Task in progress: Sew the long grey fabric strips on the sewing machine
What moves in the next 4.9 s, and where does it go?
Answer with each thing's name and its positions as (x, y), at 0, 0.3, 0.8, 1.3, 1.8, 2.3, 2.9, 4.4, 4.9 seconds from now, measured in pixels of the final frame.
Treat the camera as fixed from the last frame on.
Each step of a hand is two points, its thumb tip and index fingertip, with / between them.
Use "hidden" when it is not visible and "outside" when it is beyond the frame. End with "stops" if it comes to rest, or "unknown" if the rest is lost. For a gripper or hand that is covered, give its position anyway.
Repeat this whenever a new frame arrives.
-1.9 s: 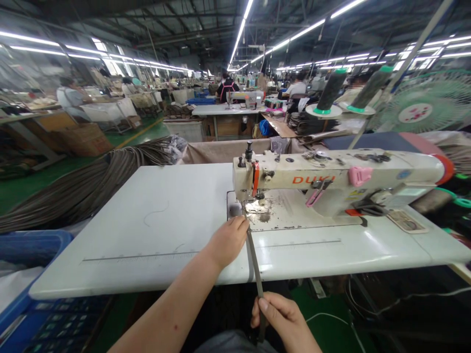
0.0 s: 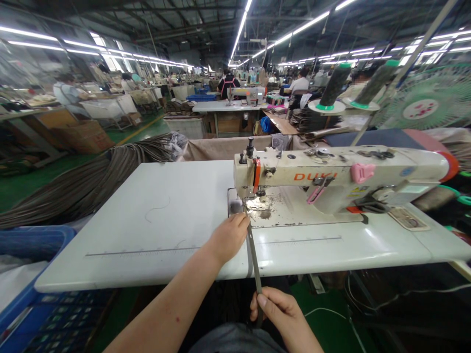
right hand: (256, 293)/(252, 314) (257, 292)/(253, 312) (255, 299)/(256, 315) (254, 292)/(250, 305) (255, 292)/(250, 310) (256, 292)/(252, 312) (252, 300)/(255, 314) (256, 293)/(253, 315) (252, 301)/(256, 315)

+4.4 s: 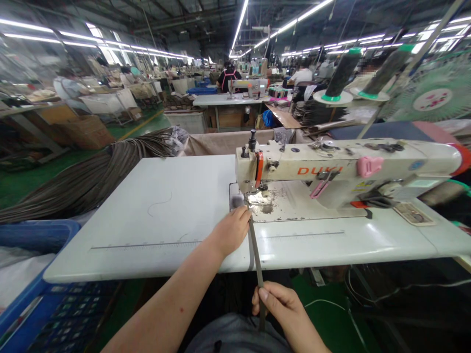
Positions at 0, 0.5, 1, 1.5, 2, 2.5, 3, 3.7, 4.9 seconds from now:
right hand: (258, 286)/(255, 307) (254, 293)/(259, 307) (254, 282)/(252, 285) (251, 290)/(246, 291) (258, 284)/(254, 306) (261, 285)/(258, 309) (257, 291)/(258, 306) (262, 283)/(257, 300) (261, 291)/(261, 310)

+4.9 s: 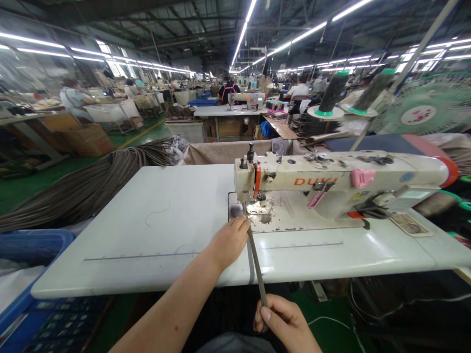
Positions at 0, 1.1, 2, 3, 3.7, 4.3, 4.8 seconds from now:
right hand: (260, 307)/(259, 328) (258, 299)/(253, 321) (258, 300)/(254, 321) (256, 301)/(255, 319) (256, 298)/(251, 317) (259, 303)/(255, 327) (259, 300)/(255, 325)

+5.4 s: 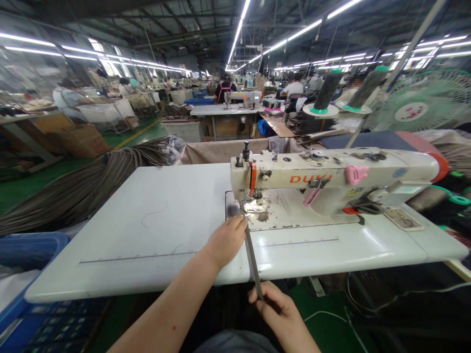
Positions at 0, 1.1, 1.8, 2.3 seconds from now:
right hand: (252, 300)/(252, 305) (254, 296)/(251, 321) (254, 299)/(254, 324) (254, 296)/(249, 312)

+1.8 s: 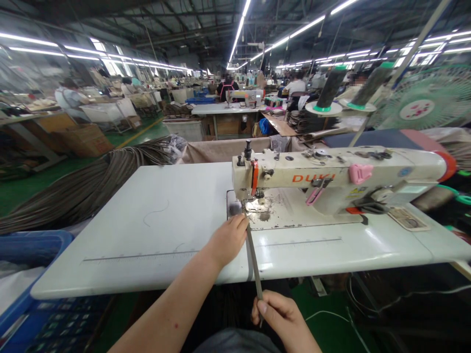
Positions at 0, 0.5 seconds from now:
right hand: (256, 299)/(256, 324) (256, 296)/(251, 311)

